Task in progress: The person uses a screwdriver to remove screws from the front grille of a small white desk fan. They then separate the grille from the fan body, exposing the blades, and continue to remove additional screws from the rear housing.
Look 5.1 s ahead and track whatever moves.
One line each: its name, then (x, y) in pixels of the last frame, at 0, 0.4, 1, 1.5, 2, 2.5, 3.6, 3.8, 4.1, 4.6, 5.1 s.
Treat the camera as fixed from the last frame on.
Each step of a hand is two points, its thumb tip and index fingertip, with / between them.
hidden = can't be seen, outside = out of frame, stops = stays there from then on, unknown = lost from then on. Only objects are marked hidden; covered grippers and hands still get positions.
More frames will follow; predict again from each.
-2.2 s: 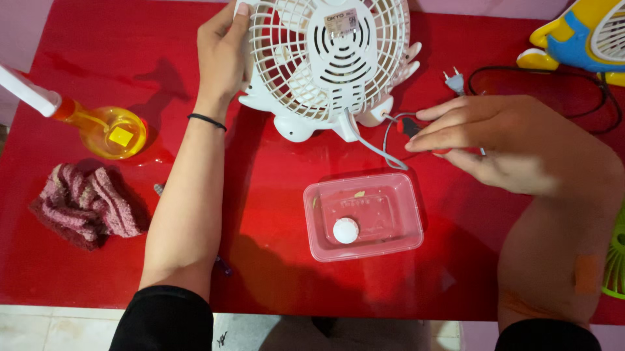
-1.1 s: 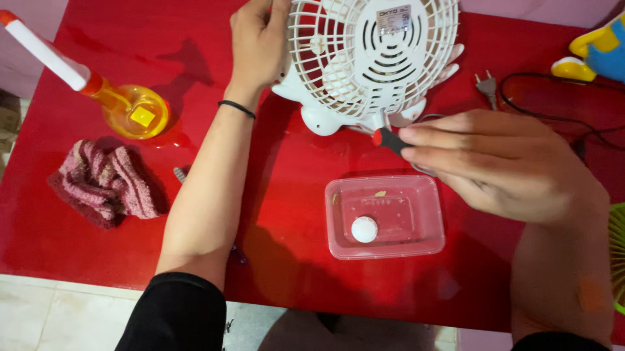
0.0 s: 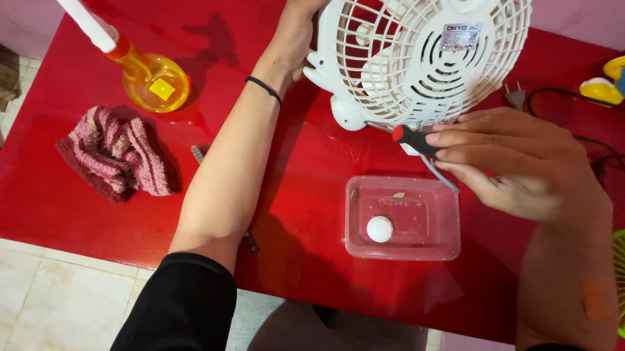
small white desk fan: (420, 51) (418, 53) (418, 51) (417, 51) (417, 51) (418, 52) (431, 35) (430, 50) stops
red and black screwdriver: (418, 140) (413, 139) (409, 139) (403, 143) (370, 149) (375, 153) (369, 160) (368, 162) (367, 156) stops
clear plastic container: (402, 217) (402, 217) (402, 217) (402, 217) (402, 217) (402, 217) (415, 224) (404, 230) (400, 224) stops
round white fan cap: (380, 229) (380, 229) (380, 229) (380, 229) (380, 229) (380, 229) (405, 242) (431, 249) (427, 237) stops
left hand: outside/(349, 1) outside/(341, 14) outside/(337, 14) outside/(328, 28) outside/(331, 22) outside/(333, 4) outside outside outside/(329, 13) outside/(333, 15) outside/(336, 9)
right hand: (437, 156)/(447, 150) (431, 157)/(450, 143) (424, 160)/(443, 148) (419, 164)/(435, 153) (376, 169)/(371, 160) (359, 175)/(386, 164) (354, 184)/(371, 196) (353, 184)/(366, 192) (353, 190)/(372, 194) (361, 186)/(368, 185) (364, 185)/(380, 184)

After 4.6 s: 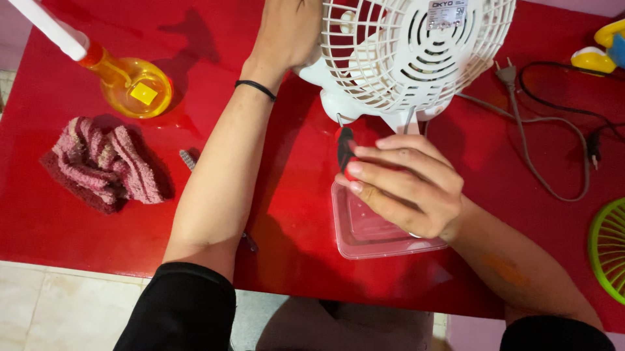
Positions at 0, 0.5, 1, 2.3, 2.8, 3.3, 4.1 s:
red and black screwdriver: (347, 149) (351, 148) (359, 148) stops
left hand: outside/(312, 5) outside outside outside outside stops
right hand: (350, 182)/(357, 181) (354, 181)/(368, 180) (352, 177)/(396, 176) (357, 177)/(378, 174) (355, 177)/(372, 177) (356, 192)/(372, 184) (357, 189)/(377, 183)

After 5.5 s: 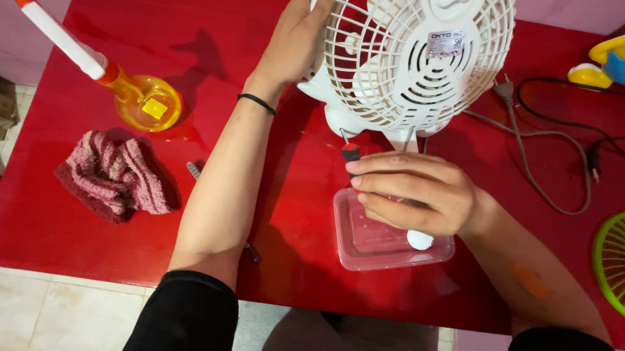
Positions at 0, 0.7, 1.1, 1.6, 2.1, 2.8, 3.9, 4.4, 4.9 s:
small white desk fan: (410, 57) (411, 57) (414, 61) (415, 60) (410, 59) (407, 59) (431, 51) (431, 52) (425, 49)
red and black screwdriver: (353, 162) (361, 163) (359, 166) (360, 165) (552, 98) (561, 54) outside (396, 11) outside
left hand: outside/(330, 26) outside/(337, 10) outside/(340, 2) outside (314, 0)/(332, 3) outside/(349, 6) outside stops
right hand: (363, 206)/(370, 195) (360, 207)/(385, 201) (368, 207)/(382, 202) (371, 204)/(376, 198) (514, 101)/(558, 83) (507, 75)/(577, 54) (431, 12)/outside (404, 37)/(419, 18) (404, 23)/(431, 8)

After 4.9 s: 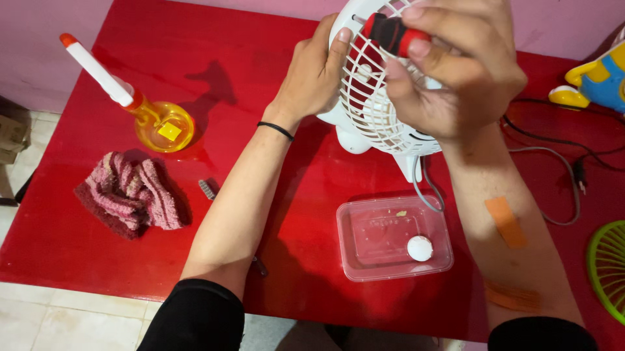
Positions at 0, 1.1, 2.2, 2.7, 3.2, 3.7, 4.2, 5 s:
small white desk fan: (415, 73) (412, 63) (418, 65) stops
red and black screwdriver: (393, 34) (405, 32) (388, 34) (375, 40) (386, 27) (397, 26) (401, 28) (399, 34)
right hand: (393, 56)/(414, 45) (412, 45)/(441, 48) (383, 68)/(406, 48) (355, 78)/(393, 65) (391, 44)/(402, 32) (388, 49)/(420, 47) (376, 51)/(426, 52) (370, 48)/(435, 45)

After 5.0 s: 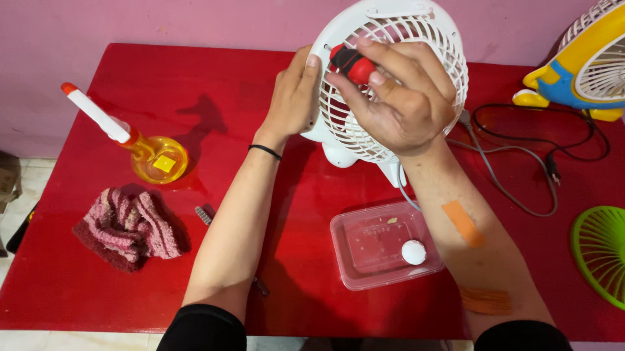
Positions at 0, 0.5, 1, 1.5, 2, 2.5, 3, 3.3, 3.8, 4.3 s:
red and black screwdriver: (350, 63) (389, 39) (372, 45) (358, 54) (357, 57) (363, 53) (368, 50) (358, 55) (370, 48) (363, 64)
left hand: (310, 57)/(324, 53) (302, 52)/(329, 44) (313, 57)/(333, 46) (314, 56)/(330, 46) (323, 58)/(330, 47) (320, 57)/(327, 46) (319, 59)/(325, 50) (319, 58)/(328, 47) stops
right hand: (329, 76)/(379, 71) (389, 53)/(436, 54) (366, 53)/(406, 56) (350, 62)/(382, 53) (364, 67)/(383, 56) (364, 61)/(389, 65) (364, 65)/(389, 54) (357, 75)/(382, 70) (370, 62)/(399, 45) (353, 84)/(365, 79)

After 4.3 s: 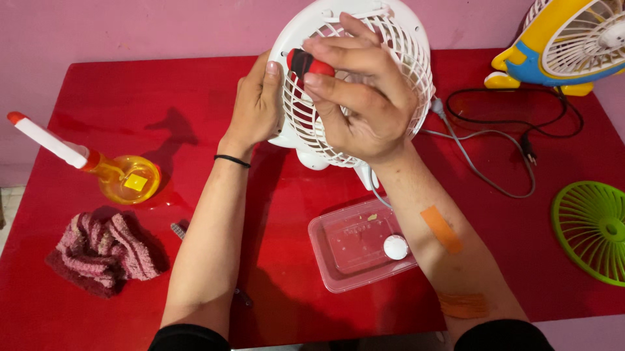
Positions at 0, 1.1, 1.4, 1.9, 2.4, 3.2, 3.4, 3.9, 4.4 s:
red and black screwdriver: (307, 65) (300, 67) (310, 63) (307, 61) (317, 56) (313, 71) (319, 70) (312, 73) (306, 72)
right hand: (301, 87)/(311, 81) (299, 89)/(308, 84) (303, 81)/(328, 73) (305, 87)/(317, 81) (314, 74)/(340, 48) (310, 95)/(326, 91) (322, 87)/(338, 84) (313, 90)/(330, 75) (305, 100)/(313, 88)

